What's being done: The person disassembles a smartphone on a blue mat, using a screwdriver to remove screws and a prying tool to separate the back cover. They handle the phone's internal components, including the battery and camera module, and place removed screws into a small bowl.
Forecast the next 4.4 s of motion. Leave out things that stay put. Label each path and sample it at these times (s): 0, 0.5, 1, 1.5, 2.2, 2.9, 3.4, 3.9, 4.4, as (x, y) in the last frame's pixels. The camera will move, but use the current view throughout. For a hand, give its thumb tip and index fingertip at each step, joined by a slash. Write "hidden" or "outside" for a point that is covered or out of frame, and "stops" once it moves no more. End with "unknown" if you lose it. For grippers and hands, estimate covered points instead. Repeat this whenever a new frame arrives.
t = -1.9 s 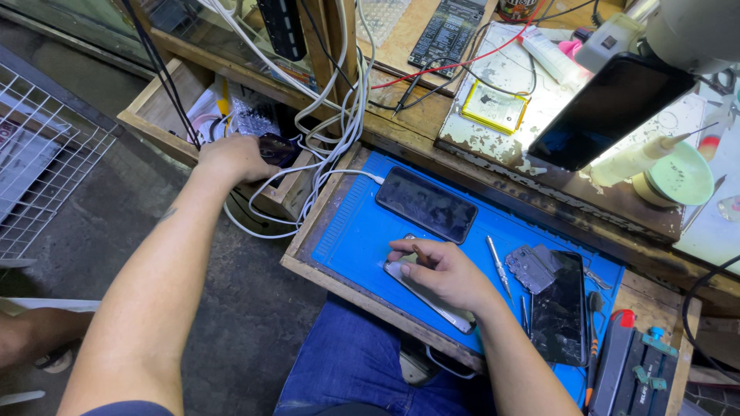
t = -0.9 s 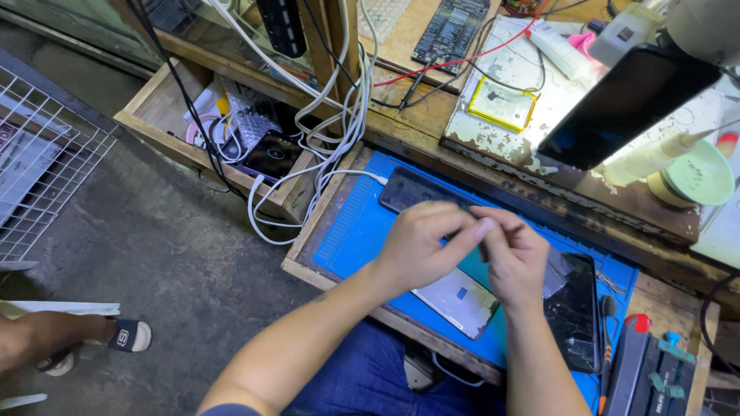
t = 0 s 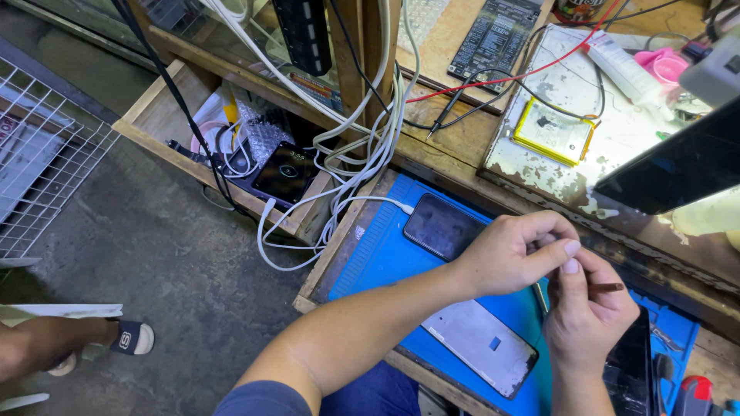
brown-handled craft knife: (601, 288) (600, 291) (604, 299) hidden hidden (605, 307) (571, 315) hidden hidden
left hand: (573, 248)/(573, 245) (573, 252)/(573, 260) (574, 257)/(576, 264) (569, 253)/(579, 252) (572, 263)/(584, 259) (580, 274)/(600, 273) (577, 279)/(626, 305) (585, 315)/(583, 350) (573, 282)/(562, 329)
right hand: (570, 260)/(565, 249) (570, 263)/(566, 251) (571, 267)/(571, 252) (555, 269)/(558, 249) (556, 276)/(561, 253) (576, 289)/(562, 271) (542, 309)/(525, 304) (457, 342)/(467, 359) (473, 331)/(475, 343)

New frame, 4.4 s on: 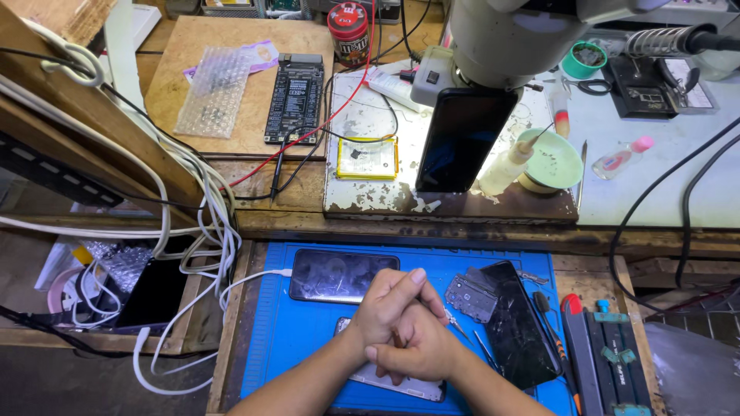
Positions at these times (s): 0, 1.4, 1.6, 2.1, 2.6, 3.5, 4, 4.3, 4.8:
left hand: (419, 272)/(435, 313) (426, 332)/(400, 355) (428, 306)/(399, 348) (452, 299)/(441, 357) (429, 294)/(404, 345) (426, 285)/(406, 340) (417, 292)/(409, 339) (400, 288)/(409, 334) (372, 266)/(396, 295)
right hand: (372, 354)/(382, 362) (445, 332)/(394, 280) (434, 333)/(392, 276) (466, 329)/(427, 288) (423, 315)/(391, 270) (426, 304)/(390, 260) (426, 303)/(392, 264) (428, 293)/(394, 265) (422, 308)/(409, 283)

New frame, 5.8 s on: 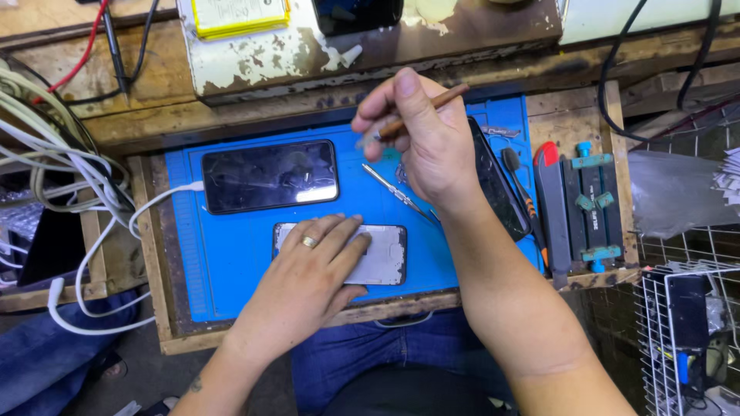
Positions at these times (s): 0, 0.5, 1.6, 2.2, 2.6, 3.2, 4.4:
brown-handled craft knife: (414, 114) hidden (426, 290) (433, 274) (430, 280) (419, 281) (419, 288)
left hand: (361, 296)/(366, 235) (346, 293)/(335, 231) (323, 289)/(308, 251) (322, 285)/(311, 254) (319, 286)/(308, 254) (317, 286)/(307, 255) (316, 308)/(299, 260)
right hand: (414, 75)/(375, 111) (405, 278)/(399, 262) (402, 278)/(405, 271) (402, 268)/(411, 264) (399, 271)/(409, 268) (388, 272)/(394, 269) (391, 287)/(394, 274)

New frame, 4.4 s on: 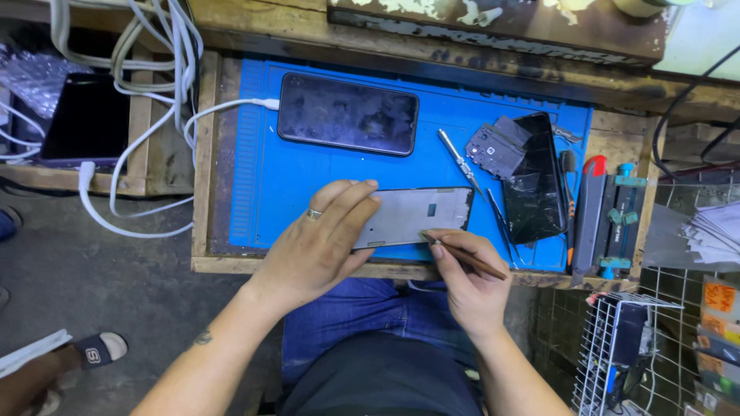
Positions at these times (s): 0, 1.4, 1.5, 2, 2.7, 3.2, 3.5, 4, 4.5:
silver and black phone frame: (407, 216) (387, 259) (387, 251) (381, 215) (379, 210) (380, 211) (357, 203) stops
brown-handled craft knife: (468, 258) (484, 280) (478, 271) (454, 264) stops
left hand: (367, 255)/(374, 199) (350, 236)/(359, 237) (341, 220)/(356, 220) (341, 207)/(353, 184) (366, 229)/(353, 167) (366, 229)/(354, 169) (342, 216)/(326, 163) stops
right hand: (439, 252)/(445, 240) (452, 263)/(454, 240) (448, 254)/(450, 232) (425, 248)/(420, 236) (426, 248)/(419, 231) stops

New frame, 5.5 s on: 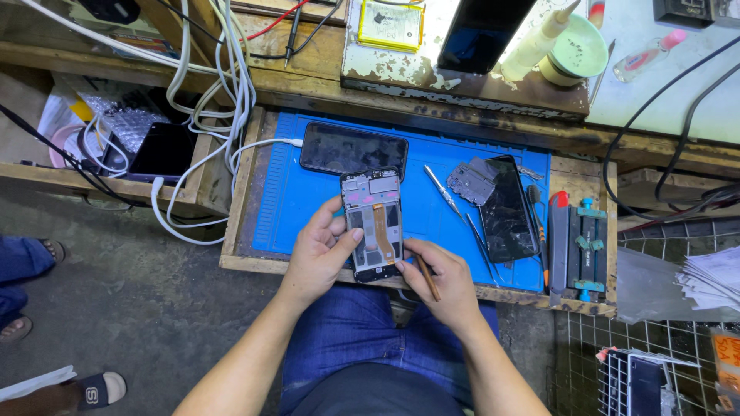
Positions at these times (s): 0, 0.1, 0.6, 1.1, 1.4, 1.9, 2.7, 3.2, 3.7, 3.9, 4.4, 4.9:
silver and black phone frame: (373, 224) (374, 224) (377, 225) (379, 224) (381, 225) (421, 206) (393, 223) (437, 196) (437, 196) (437, 196) (437, 196) (421, 209)
brown-handled craft knife: (425, 274) (425, 273) (422, 270) (420, 269) (420, 268) (469, 256) (434, 256) hidden hidden hidden hidden hidden
dark camera lens cover plate: (473, 181) (473, 181) (473, 181) (473, 181) (473, 181) (473, 181) (473, 181) (473, 181) (473, 181) (473, 181) (464, 181) (508, 204)
left hand: (360, 232)/(358, 194) (362, 234)/(359, 196) (363, 239)/(369, 206) (367, 248)/(372, 212) (367, 253)/(374, 213) (349, 223)/(344, 191) (452, 362)/(452, 344) (499, 338)/(499, 330) (496, 330)/(498, 328) (495, 340)/(499, 340) (417, 251)/(428, 228) (403, 235)/(411, 219)
right hand: (398, 264)/(403, 243) (398, 263)/(403, 242) (397, 259)/(401, 238) (395, 257)/(398, 237) (395, 257)/(398, 236) (440, 243)/(449, 234) (402, 253)/(406, 222) (496, 290)/(472, 287) (475, 190)/(465, 181) (474, 173)/(458, 159) (468, 205)/(467, 178) (532, 209)/(530, 196)

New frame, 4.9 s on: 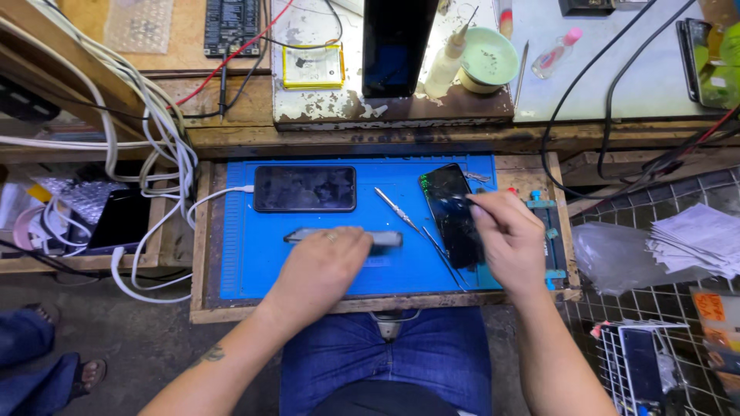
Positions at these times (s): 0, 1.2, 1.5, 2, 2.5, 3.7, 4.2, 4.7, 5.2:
silver and black phone frame: (345, 238) (373, 287) (383, 288) (394, 300) (401, 305) (399, 323) (397, 315) (406, 308) (404, 309)
brown-handled craft knife: hidden (439, 260) (435, 262) (430, 273) (421, 274) hidden hidden hidden hidden
dark camera lens cover plate: (459, 208) (391, 258) (391, 264) (383, 278) (382, 286) (389, 310) (389, 305) (392, 307) (394, 312)
left hand: (356, 258)/(362, 241) (329, 275)/(337, 268) (379, 285)/(365, 244) (384, 271)/(384, 265) (383, 278)/(382, 275) (366, 297)/(386, 292) (375, 298)/(384, 291) (381, 302)/(388, 294) (386, 304)/(389, 303)
right hand: (476, 211)/(472, 199) (413, 268)/(415, 250) (412, 272)/(407, 248) (402, 275)/(393, 271) (397, 280)/(393, 277) (410, 300)/(405, 289) (410, 297)/(405, 282) (413, 294)/(406, 287) (405, 301)/(399, 297)

